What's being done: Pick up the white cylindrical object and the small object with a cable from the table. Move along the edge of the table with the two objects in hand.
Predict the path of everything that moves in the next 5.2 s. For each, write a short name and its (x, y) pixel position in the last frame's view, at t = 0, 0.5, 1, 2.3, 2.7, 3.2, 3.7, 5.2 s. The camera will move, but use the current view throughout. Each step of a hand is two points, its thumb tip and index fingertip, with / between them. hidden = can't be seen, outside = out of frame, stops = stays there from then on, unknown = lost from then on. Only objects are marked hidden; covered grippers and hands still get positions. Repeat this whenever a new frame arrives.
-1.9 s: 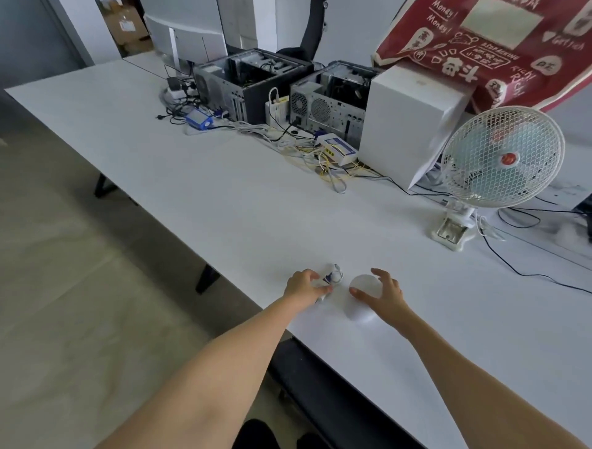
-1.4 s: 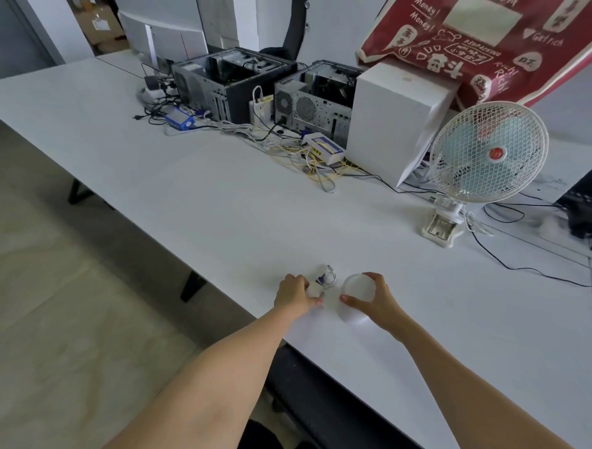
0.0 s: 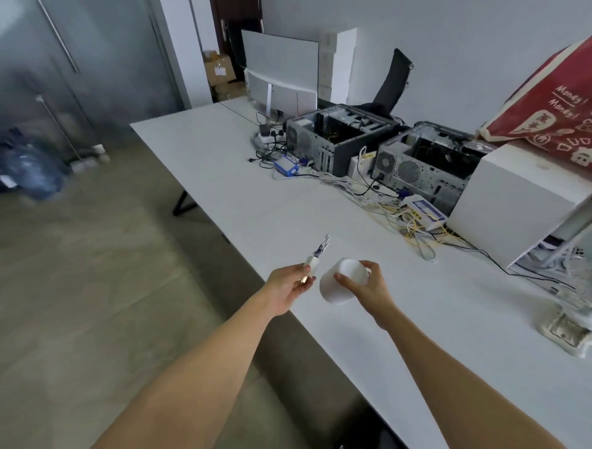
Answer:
white cylindrical device: (342, 280) (268, 256) (224, 234) (181, 150) (176, 136) (172, 129) (176, 116) (149, 95)
small white adapter with blue plug and cable: (314, 261) (242, 240) (200, 222) (166, 143) (163, 129) (161, 124) (165, 110) (141, 92)
left hand: (310, 269)/(314, 268) (241, 246)/(246, 246) (199, 230)/(205, 229) (168, 150)/(172, 151) (164, 136)/(171, 138) (162, 130)/(169, 132) (166, 115)/(171, 118) (141, 96)/(146, 100)
right hand: (336, 273)/(359, 260) (263, 250)/(286, 237) (219, 228)/(242, 215) (178, 145)/(198, 143) (173, 131)/(194, 132) (170, 124)/(189, 125) (173, 110)/(191, 113) (146, 90)/(161, 94)

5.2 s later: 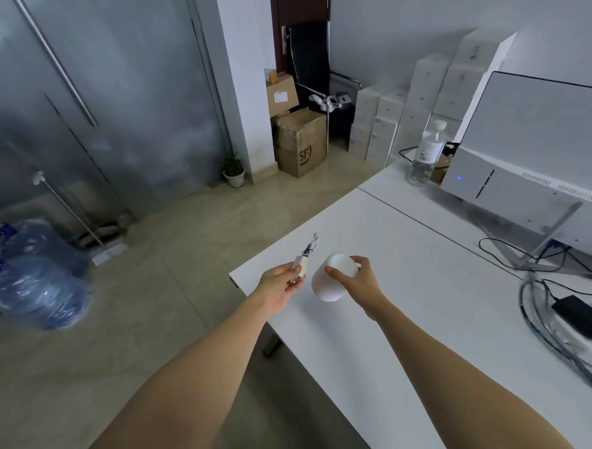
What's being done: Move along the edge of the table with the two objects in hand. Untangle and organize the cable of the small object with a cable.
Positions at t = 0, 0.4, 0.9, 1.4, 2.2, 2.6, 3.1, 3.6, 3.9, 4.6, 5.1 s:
white cylindrical device: (334, 277) (315, 268) (298, 263) (288, 267) (285, 267) (287, 271) stops
small white adapter with blue plug and cable: (302, 261) (289, 255) (275, 250) (263, 257) (264, 256) (265, 254) (271, 239) (271, 239) (273, 239) (275, 230) (272, 224)
left hand: (301, 269)/(302, 266) (287, 262)/(289, 259) (273, 256)/(275, 254) (261, 261)/(263, 260) (261, 261)/(262, 263) (262, 261)/(264, 259) (269, 247)/(271, 240) (272, 222)/(276, 227) (281, 218)/(285, 222) (286, 212)/(290, 214) (286, 197)/(287, 207)
right hand: (328, 267)/(348, 257) (308, 258)/(329, 250) (290, 253)/(310, 247) (276, 259)/(300, 252) (271, 265)/(295, 253) (275, 260)/(301, 248) (292, 225)/(291, 235) (290, 222)/(285, 223) (289, 218)/(285, 216) (293, 207)/(289, 209) (283, 207)/(279, 207)

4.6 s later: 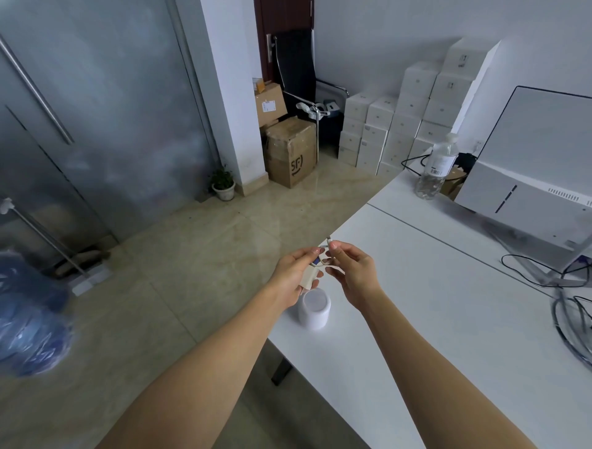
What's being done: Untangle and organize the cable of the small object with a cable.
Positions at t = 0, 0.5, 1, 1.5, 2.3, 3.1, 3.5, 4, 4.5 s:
small white adapter with blue plug and cable: (311, 272) (307, 266) (305, 264) (305, 263) (303, 258) (306, 263) (307, 265) (306, 251) (302, 247)
left hand: (321, 250)/(325, 252) (322, 234)/(323, 245) (320, 239)/(317, 243) (313, 235)/(316, 240) (308, 231)/(313, 236) (315, 237)/(315, 243) (321, 241)/(319, 246) (308, 251)/(312, 246) (300, 242)/(304, 239)
right hand: (330, 246)/(326, 248) (319, 246)/(314, 245) (318, 246)/(311, 248) (320, 247)/(319, 238) (317, 247)/(313, 243) (323, 238)/(310, 242) (319, 239)/(319, 247) (329, 239)/(330, 243) (346, 237)/(346, 235)

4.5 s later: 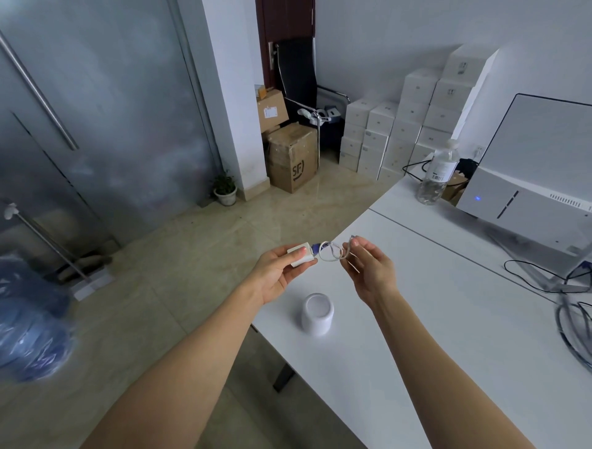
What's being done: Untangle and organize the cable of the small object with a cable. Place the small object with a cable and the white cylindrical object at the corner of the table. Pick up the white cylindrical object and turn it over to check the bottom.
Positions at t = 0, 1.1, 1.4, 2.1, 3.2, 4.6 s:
white cylindrical device: (317, 314) (317, 314) (317, 314) (317, 314) (317, 314) (321, 302)
small white adapter with blue plug and cable: (306, 253) (287, 252) (289, 275) (293, 333) (297, 329) (307, 329)
left hand: (304, 248)/(308, 245) (285, 246)/(284, 246) (287, 268)/(285, 267) (292, 328)/(285, 321) (297, 327)/(283, 321) (305, 287)/(317, 294)
right hand: (350, 243)/(350, 241) (364, 260)/(360, 254) (361, 290)/(356, 284) (354, 340)/(355, 334) (352, 343)/(349, 343) (344, 296)/(331, 306)

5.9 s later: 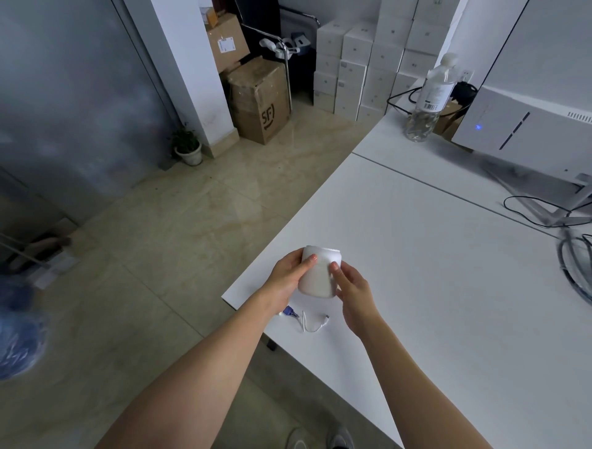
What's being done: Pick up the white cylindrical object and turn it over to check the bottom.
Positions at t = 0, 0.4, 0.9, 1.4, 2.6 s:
left hand: (319, 255)/(322, 253) (321, 270)/(321, 252) (307, 260)/(310, 253) (310, 264)/(313, 259) (307, 267)/(310, 262)

